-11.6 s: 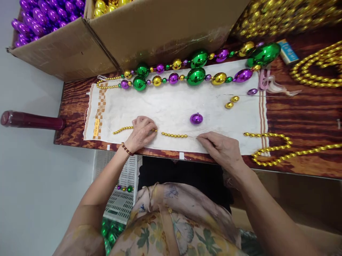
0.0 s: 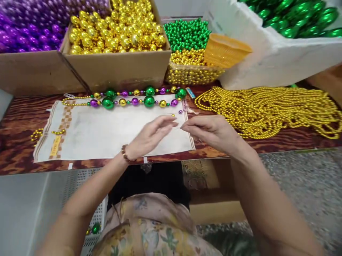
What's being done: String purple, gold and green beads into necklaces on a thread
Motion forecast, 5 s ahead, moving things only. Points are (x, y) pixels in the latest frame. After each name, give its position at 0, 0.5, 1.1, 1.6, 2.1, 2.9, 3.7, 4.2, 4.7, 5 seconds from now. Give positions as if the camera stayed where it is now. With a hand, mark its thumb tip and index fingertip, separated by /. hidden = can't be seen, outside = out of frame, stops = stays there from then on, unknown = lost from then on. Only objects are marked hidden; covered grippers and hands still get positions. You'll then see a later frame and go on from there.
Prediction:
thin white thread: (180, 126) (184, 131) (199, 131) (193, 135) hidden hidden (175, 135) (174, 133) (169, 133) (167, 137)
pink thread snips: (185, 107) (185, 107) (185, 107) (185, 107) (185, 107) (192, 107) (232, 145) (221, 143) (218, 145) (220, 155)
left hand: (167, 127)/(171, 124) (144, 131)/(142, 133) (119, 131)/(116, 125) (191, 138)/(185, 141) (153, 136)/(151, 140) (152, 129)/(151, 133) (164, 126)/(161, 127) (163, 130)/(163, 132) (161, 132)/(159, 133) (162, 133)/(160, 135)
right hand: (182, 127)/(183, 133) (227, 129)/(225, 132) (228, 131)/(225, 134) (198, 132)/(194, 134) (201, 99)/(197, 101) (190, 105)/(190, 105) (232, 146)/(232, 152) (231, 148)/(225, 145) (223, 149)/(218, 148) (227, 159)/(225, 154)

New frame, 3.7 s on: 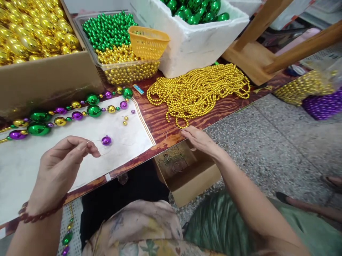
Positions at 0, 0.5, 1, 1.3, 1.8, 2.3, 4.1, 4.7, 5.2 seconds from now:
thin white thread: (110, 148) (108, 146) (104, 148) (104, 152) (100, 148) (100, 148) (143, 148) (151, 144) (152, 138)
pink thread snips: (183, 130) (175, 130) (174, 132) (178, 141) (128, 142) (110, 144) (149, 119) stops
left hand: (88, 145)/(89, 146) (90, 149)/(92, 150) (89, 151)/(90, 152) (94, 150)/(96, 152) (96, 145)/(96, 150) (100, 148)/(99, 153) (130, 142)/(132, 145) (146, 143)/(148, 146) (151, 141)/(153, 143)
right hand: (182, 132)/(184, 136) (182, 132)/(179, 131) (178, 136)/(175, 135) (182, 144)/(181, 139) (129, 147)/(126, 140) (112, 147)/(110, 143) (185, 170)/(192, 175) (156, 146)/(152, 146) (154, 138)/(152, 141)

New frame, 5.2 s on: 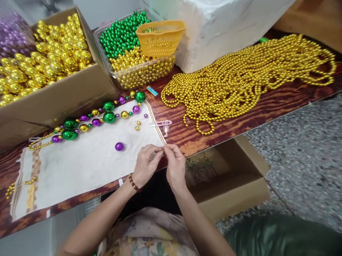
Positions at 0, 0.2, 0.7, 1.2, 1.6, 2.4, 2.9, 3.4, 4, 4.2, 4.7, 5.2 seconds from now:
thin white thread: (163, 147) (164, 148) (164, 147) (152, 147) (132, 157) (121, 158) (121, 158) (121, 158) (129, 155) (137, 148) (145, 150) (164, 147)
long beading needle: hidden hidden (151, 104) (116, 131) (119, 181) (119, 164) (119, 162) (120, 160) (136, 151) (168, 145) hidden hidden
left hand: (162, 151)/(164, 153) (160, 129)/(162, 129) (157, 111)/(158, 112) (120, 114)/(120, 111) (125, 162)/(129, 158) (119, 163)/(126, 158) (118, 164)/(124, 160) (119, 165)/(124, 159) (121, 165)/(129, 158) (101, 159)/(107, 150) (40, 151)/(46, 136) (100, 148)/(112, 148)
right hand: (165, 147)/(164, 150) (170, 145)/(168, 150) (167, 147)/(166, 151) (153, 147)/(154, 151) (134, 156)/(136, 160) (126, 161)/(125, 165) (124, 161)/(124, 165) (125, 160)/(124, 162) (137, 145)/(139, 147) (179, 140)/(182, 142) (189, 167)/(192, 169) (194, 173)/(198, 174)

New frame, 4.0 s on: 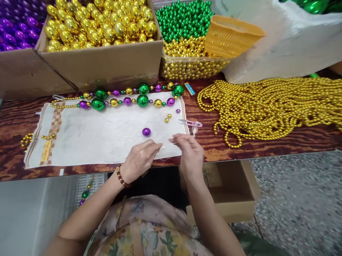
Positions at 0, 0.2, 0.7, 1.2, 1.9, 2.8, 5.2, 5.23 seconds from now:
thin white thread: (166, 143) (177, 139) (182, 143) (203, 146) (211, 140) (231, 85) (197, 187) (196, 186)
long beading needle: (174, 142) (204, 145) hidden hidden (210, 133) (219, 77) (186, 142) (185, 142)
large purple oval bead: (146, 132) (146, 132) (146, 132) hidden hidden (115, 145) (147, 116) (148, 115)
left hand: (157, 149)/(164, 145) (145, 138)/(152, 131) (136, 111)/(148, 97) (193, 128)/(210, 132) (220, 136)/(212, 128) (116, 138)/(122, 140) (152, 118)/(152, 113) (153, 117)/(153, 112)
right hand: (179, 136)/(178, 139) (221, 144)/(220, 147) (205, 171)/(205, 173) (208, 178)/(210, 180) (215, 136)/(205, 133) unknown

